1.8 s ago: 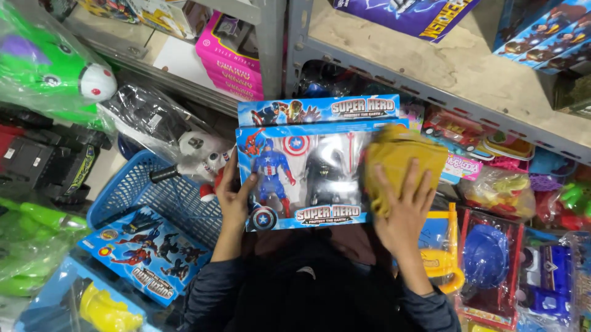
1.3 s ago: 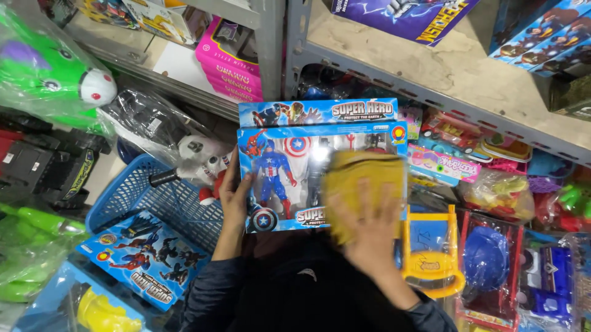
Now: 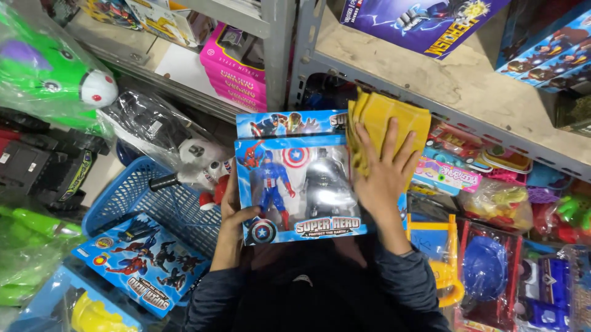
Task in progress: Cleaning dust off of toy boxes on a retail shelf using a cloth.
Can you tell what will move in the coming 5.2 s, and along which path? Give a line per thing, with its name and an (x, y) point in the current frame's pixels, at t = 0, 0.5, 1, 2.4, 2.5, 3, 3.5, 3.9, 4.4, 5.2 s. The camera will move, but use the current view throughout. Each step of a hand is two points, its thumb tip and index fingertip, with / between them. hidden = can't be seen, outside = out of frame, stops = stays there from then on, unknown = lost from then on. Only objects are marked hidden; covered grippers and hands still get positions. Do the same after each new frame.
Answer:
yellow folded cloth: (388, 134) (397, 149) (365, 186) (378, 136) (357, 158) (463, 215) outside outside outside (558, 198)
blue Super Hero figure box: (319, 177) (317, 180) (324, 177) (317, 173) (319, 172) (349, 183) (534, 217) outside (576, 192) outside
left hand: (256, 214)/(237, 160) (253, 218)/(236, 162) (253, 207)/(236, 160) (257, 216)/(232, 160) (255, 212)/(231, 159) (274, 211)/(263, 154) (403, 173)/(403, 109) (532, 194)/(565, 105) (511, 160)/(546, 99) (489, 169)/(535, 125)
right hand: (349, 164)/(352, 130) (357, 189)/(354, 156) (358, 221)/(343, 189) (328, 180)/(323, 148) (335, 191)/(333, 157) (451, 239)/(447, 236) outside/(555, 302) outside/(587, 324) (448, 306)/(457, 292) (553, 189)/outside

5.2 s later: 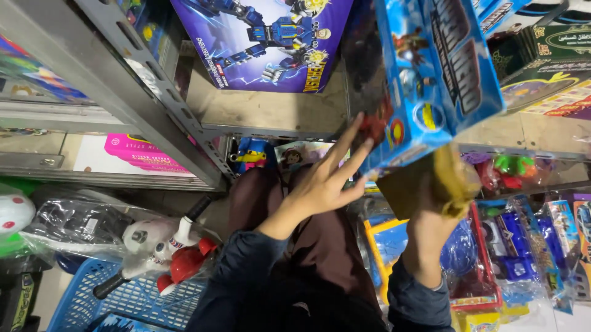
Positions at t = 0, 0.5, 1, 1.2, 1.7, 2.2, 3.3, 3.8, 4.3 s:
yellow folded cloth: (429, 183) (440, 151) (434, 152) (432, 151) (425, 151) (422, 152) (242, 222) outside outside
blue Super Hero figure box: (420, 74) (418, 45) (421, 37) (424, 35) (395, 38) (392, 40) (237, 158) stops
blue Super Hero figure box: (125, 324) (125, 324) (125, 324) (125, 324) (125, 324) (125, 324) (125, 324) (125, 324) outside
left hand: (366, 179)/(374, 139) (360, 134)/(370, 87) (359, 135)/(367, 89) (364, 127)/(371, 82) (355, 89)/(361, 45) (355, 78)/(362, 34) (169, 290)/(149, 260) outside outside
right hand: (424, 177)/(450, 157) (460, 166)/(479, 150) (449, 168)/(467, 156) (446, 167)/(466, 155) (436, 168)/(455, 157) (431, 170)/(450, 158) (264, 231)/(264, 219) outside/(147, 326) outside/(155, 327)

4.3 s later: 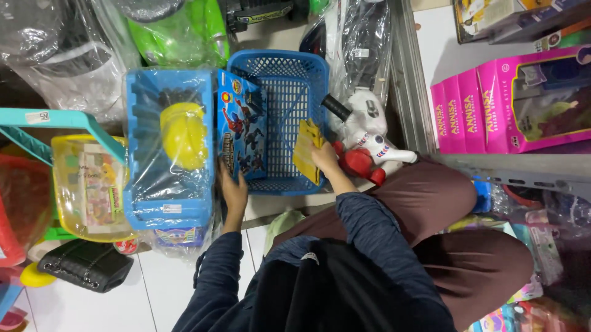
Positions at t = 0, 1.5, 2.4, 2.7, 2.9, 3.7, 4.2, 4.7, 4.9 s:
yellow folded cloth: (308, 150) (434, 165) (559, 301) (550, 300) (569, 269) (539, 298) (532, 298) (491, 301) (516, 301)
blue Super Hero figure box: (242, 127) (300, 140) (506, 232) (519, 241) (528, 245) (538, 238) (546, 242) (544, 247) (551, 237)
left hand: (240, 171)/(220, 158) (147, 158)/(147, 156) (468, 126)/(467, 119) (461, 168)/(473, 114) (471, 186)/(493, 119) (470, 177)/(493, 122) (476, 179)/(502, 120) (483, 186)/(513, 128) (479, 176)/(501, 114)
right hand: (309, 141)/(312, 140) (459, 172)/(460, 155) (560, 321)/(567, 311) (542, 314)/(554, 306) (536, 283)/(545, 277) (495, 301)/(545, 295) (485, 303)/(540, 299) (455, 303)/(495, 300) (478, 306)/(522, 304)

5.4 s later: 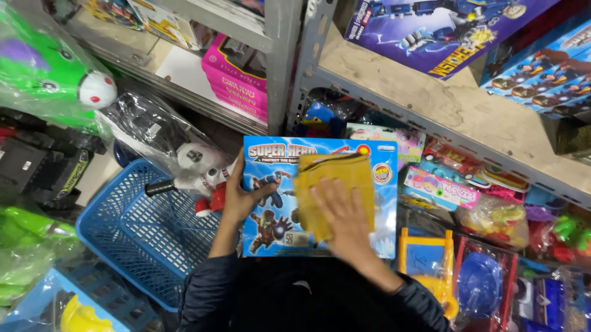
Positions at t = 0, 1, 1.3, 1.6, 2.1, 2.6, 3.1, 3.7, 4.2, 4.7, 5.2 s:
yellow folded cloth: (334, 194) (385, 165) (319, 198) (348, 156) (373, 154) (363, 159) (370, 165) (386, 180) (390, 192) (395, 199) (393, 204)
left hand: (275, 184)/(246, 144) (254, 168)/(248, 147) (247, 167)/(247, 147) (246, 168)/(247, 148) (239, 177)/(245, 148) (252, 175)/(256, 153) (252, 165)/(250, 149) (253, 165)/(255, 154) (251, 163)/(254, 154) (247, 162)/(248, 153) (246, 163)/(246, 153)
right hand: (324, 217)/(322, 181) (345, 191)/(348, 159) (322, 222)/(300, 192) (318, 177)/(321, 142) (335, 171)/(343, 136) (333, 175)/(337, 145) (333, 193)/(341, 164) (351, 212)/(352, 178) (360, 221)/(358, 190) (368, 236)/(368, 200) (361, 234)/(367, 201)

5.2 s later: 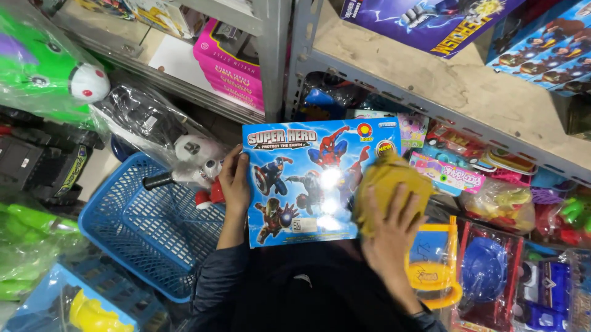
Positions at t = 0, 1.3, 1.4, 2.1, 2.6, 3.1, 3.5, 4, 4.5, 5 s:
yellow folded cloth: (392, 194) (289, 154) (323, 147) (344, 163) (372, 151) (306, 189) (276, 217) (284, 209) (316, 202) (340, 210)
blue Super Hero figure box: (323, 182) (321, 183) (319, 185) (313, 189) (314, 187) (311, 188) (315, 186) (312, 186) (313, 184) (317, 184)
left hand: (243, 158)/(243, 147) (208, 173)/(235, 155) (208, 172)/(240, 154) (245, 198)/(233, 174) (234, 196)/(233, 176) (231, 197)/(234, 179) (231, 201)/(241, 178) (229, 206)/(237, 179) (234, 199)/(234, 177) (243, 199)/(237, 173)
right hand: (361, 225)/(367, 192) (277, 184)/(268, 159) (298, 170)/(296, 142) (313, 192)/(314, 160) (337, 180)/(345, 146) (296, 219)/(276, 200) (293, 245)/(260, 231) (288, 242)/(263, 222) (309, 241)/(285, 220) (341, 245)/(315, 225)

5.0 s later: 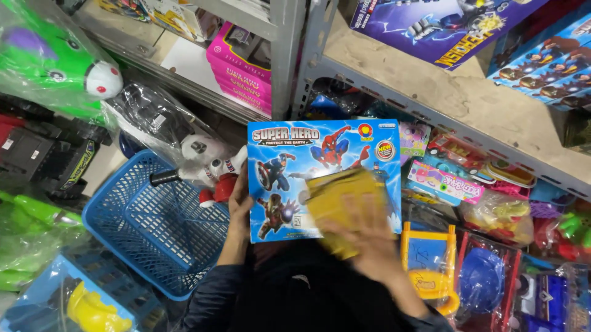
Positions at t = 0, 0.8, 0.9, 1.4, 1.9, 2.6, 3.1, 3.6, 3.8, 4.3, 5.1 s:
yellow folded cloth: (347, 207) (327, 184) (377, 144) (312, 136) (294, 197) (392, 183) (366, 176) (386, 195) (406, 212) (468, 154) (518, 180)
blue Super Hero figure box: (325, 180) (326, 180) (326, 180) (328, 180) (325, 178) (321, 184) (311, 179) (348, 211) (364, 226) (391, 227) (403, 195)
left hand: (251, 190)/(247, 164) (260, 200)/(253, 163) (260, 201)/(252, 164) (261, 200)/(253, 166) (225, 188)/(244, 167) (242, 191)/(246, 176) (246, 207)/(264, 196) (320, 245)/(323, 173) (345, 226)/(345, 155) (371, 151)/(368, 144) (335, 129)/(329, 106)
right hand: (346, 242)/(321, 220) (330, 205)/(319, 181) (347, 171)/(359, 142) (303, 163)/(295, 139) (298, 229)/(276, 207) (363, 211)/(364, 183) (346, 211)/(350, 177) (364, 257)/(347, 236) (393, 266)/(372, 229) (455, 219)/(451, 163) (485, 224)/(500, 199)

